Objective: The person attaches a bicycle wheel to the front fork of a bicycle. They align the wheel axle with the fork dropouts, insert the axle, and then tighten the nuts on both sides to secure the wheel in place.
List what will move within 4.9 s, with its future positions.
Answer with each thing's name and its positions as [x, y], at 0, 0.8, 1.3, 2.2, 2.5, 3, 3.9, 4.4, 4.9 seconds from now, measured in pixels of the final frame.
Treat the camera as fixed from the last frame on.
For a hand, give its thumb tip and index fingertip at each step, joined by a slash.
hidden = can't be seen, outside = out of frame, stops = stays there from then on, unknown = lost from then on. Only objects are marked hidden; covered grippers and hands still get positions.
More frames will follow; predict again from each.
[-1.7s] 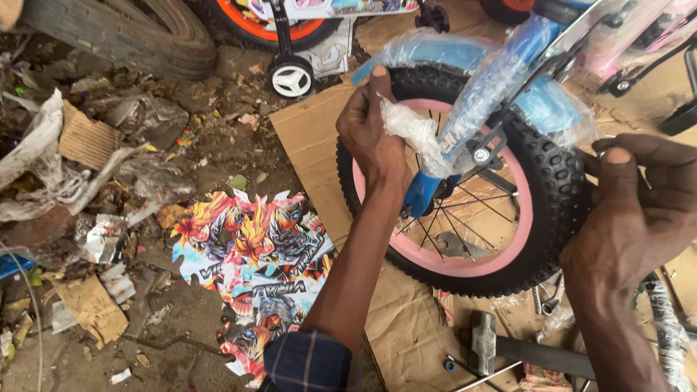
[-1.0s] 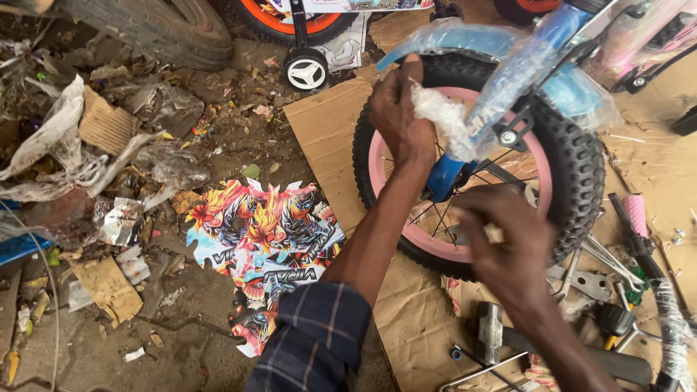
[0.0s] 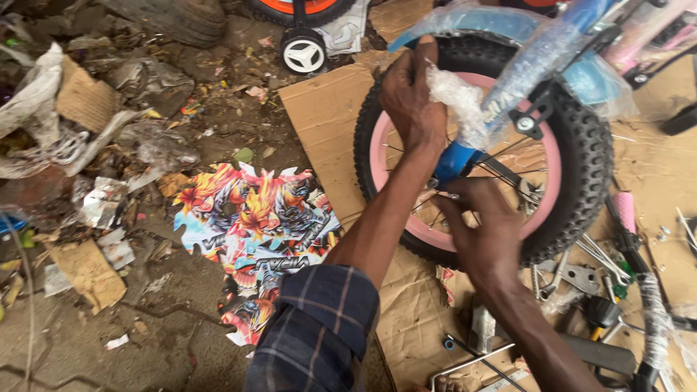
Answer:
bicycle wheel with pink rim and black tire: [482, 152] [482, 151] [483, 149] [484, 152] [486, 151] [485, 154] [485, 159] [487, 160] [515, 116]
blue bicycle frame with plastic-wrapped fork and fender: [534, 63] [534, 63] [534, 63] [534, 63] [534, 63] [534, 63] [534, 63] [537, 55] outside
left hand: [424, 36]/[426, 82] [425, 36]/[431, 83] [427, 36]/[432, 84] [427, 37]/[431, 84] [428, 37]/[431, 82] [429, 40]/[428, 86] [453, 88]/[440, 14] [491, 55]/outside [503, 39]/outside
right hand: [436, 198]/[448, 181] [430, 194]/[427, 178] [437, 196]/[423, 180] [439, 198]/[454, 195] [444, 206]/[459, 201] [441, 205]/[455, 190] [542, 177]/[591, 146] [542, 183]/[577, 141] [586, 136]/[626, 89]

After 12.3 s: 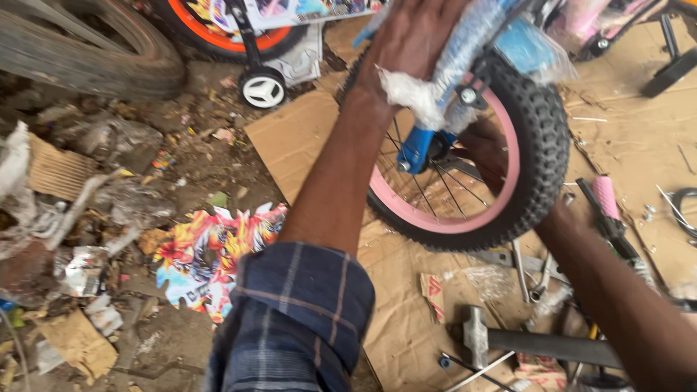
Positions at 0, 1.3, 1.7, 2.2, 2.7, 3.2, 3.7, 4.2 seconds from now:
bicycle wheel with pink rim and black tire: [457, 147] [382, 158] [356, 158] [364, 164] [345, 178] [355, 145] stops
blue bicycle frame with plastic-wrapped fork and fender: [474, 44] [452, 46] [432, 40] [440, 40] [432, 48] [413, 45] [417, 61] [423, 53]
wrapped black handlebar with pink grips: [637, 261] [637, 261] [637, 261] [637, 261] [637, 261] [637, 261] [650, 275] [657, 283]
left hand: [462, 70]/outside [454, 107]/outside [430, 102]/outside [447, 69]/outside [401, 64]/[337, 52] [364, 51]/outside [432, 13]/outside [421, 91]/outside
right hand: [474, 130]/[464, 109] [350, 173]/[373, 121] [320, 196]/[352, 129] [465, 158]/[483, 119] [442, 44]/outside [395, 50]/outside [579, 194]/[582, 185] [554, 228]/[560, 207]

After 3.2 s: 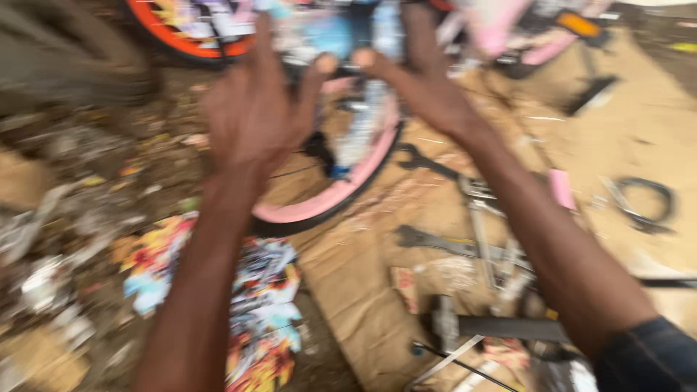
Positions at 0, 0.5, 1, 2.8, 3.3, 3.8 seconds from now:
blue bicycle frame with plastic-wrapped fork and fender: [370, 54] [375, 69] [379, 61] hidden hidden [377, 109]
L-shaped metal socket wrench: [444, 363] [444, 363] [444, 363] [444, 363] [444, 363] [463, 345]
hammer with black handle: [490, 327] [490, 327] [490, 327] [490, 327] [484, 300] [525, 267]
wrapped black handlebar with pink grips: [572, 223] [589, 250] [600, 267] [578, 299] [574, 269] [574, 269]
slim silver combination spanner: [517, 238] [517, 238] [517, 238] [517, 209] [538, 211] [538, 211]
left hand: [326, 60]/[252, 1] [384, 26]/[316, 3] [378, 95]/outside unknown
right hand: [354, 59]/outside [530, 190]/[532, 182] [512, 223]/[516, 204] [515, 192]/[542, 167] [471, 308]/[458, 277] [427, 384]/[409, 372]

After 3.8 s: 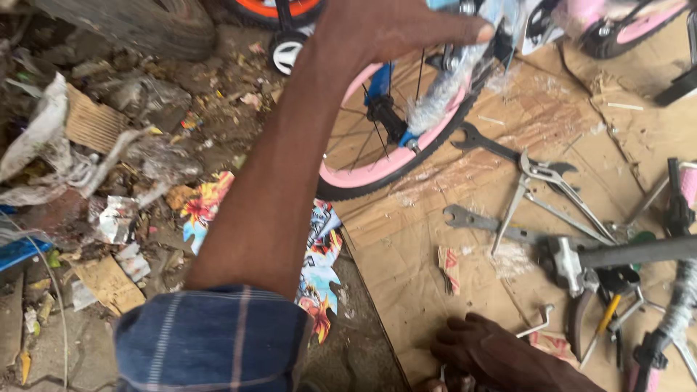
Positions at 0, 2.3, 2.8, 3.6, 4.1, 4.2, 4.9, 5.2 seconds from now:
blue bicycle frame with plastic-wrapped fork and fender: [457, 65] [474, 39] [480, 27] [482, 21] [484, 20] [488, 20] [487, 17] [482, 23]
L-shaped metal socket wrench: [525, 331] [514, 148] [494, 79] [461, 161] [493, 108] [440, 160] [498, 127] [489, 86]
left hand: [478, 39]/[432, 11] [477, 40]/outside [484, 40]/outside [484, 40]/outside [487, 38]/outside stops
right hand: [459, 368]/[440, 352] [452, 169]/[448, 160] [462, 152]/[435, 149] [429, 159]/[427, 154] [433, 158]/[431, 153] [423, 160]/[427, 167] [437, 163]/[437, 156] [442, 157]/[431, 147]

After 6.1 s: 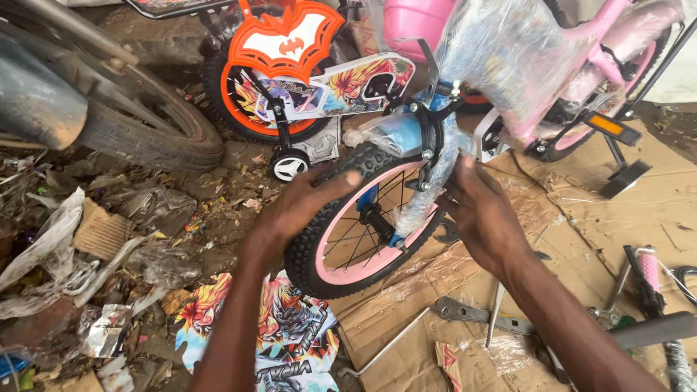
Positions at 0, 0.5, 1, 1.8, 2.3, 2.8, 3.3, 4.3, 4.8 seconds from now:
bicycle wheel with pink rim and black tire: [372, 218] [438, 248] [435, 246] [420, 218] [440, 226] [439, 230] [442, 234] [442, 231] [447, 231]
blue bicycle frame with plastic-wrapped fork and fender: [439, 147] [443, 148] [441, 149] [445, 146] [480, 156] [481, 156] [486, 160] [492, 168] [499, 169]
L-shaped metal socket wrench: [392, 341] [392, 341] [392, 341] [392, 341] [392, 341] [394, 372] [456, 302] [412, 220] [409, 290]
left hand: [362, 182]/[345, 176] [528, 265]/[470, 270] [372, 167]/[371, 165] [442, 114]/[418, 113] [446, 187]/[452, 137] [448, 179]/[449, 150] [454, 181]/[435, 150] [462, 169]/[452, 154] [470, 166]/[470, 130]
right hand: [460, 168]/[443, 167] [482, 179]/[461, 174] [476, 166]/[454, 167] [484, 257]/[518, 214] [405, 346]/[395, 315] [405, 391]/[398, 381] [472, 294]/[479, 296] [411, 280]/[432, 229] [387, 341]/[398, 301]

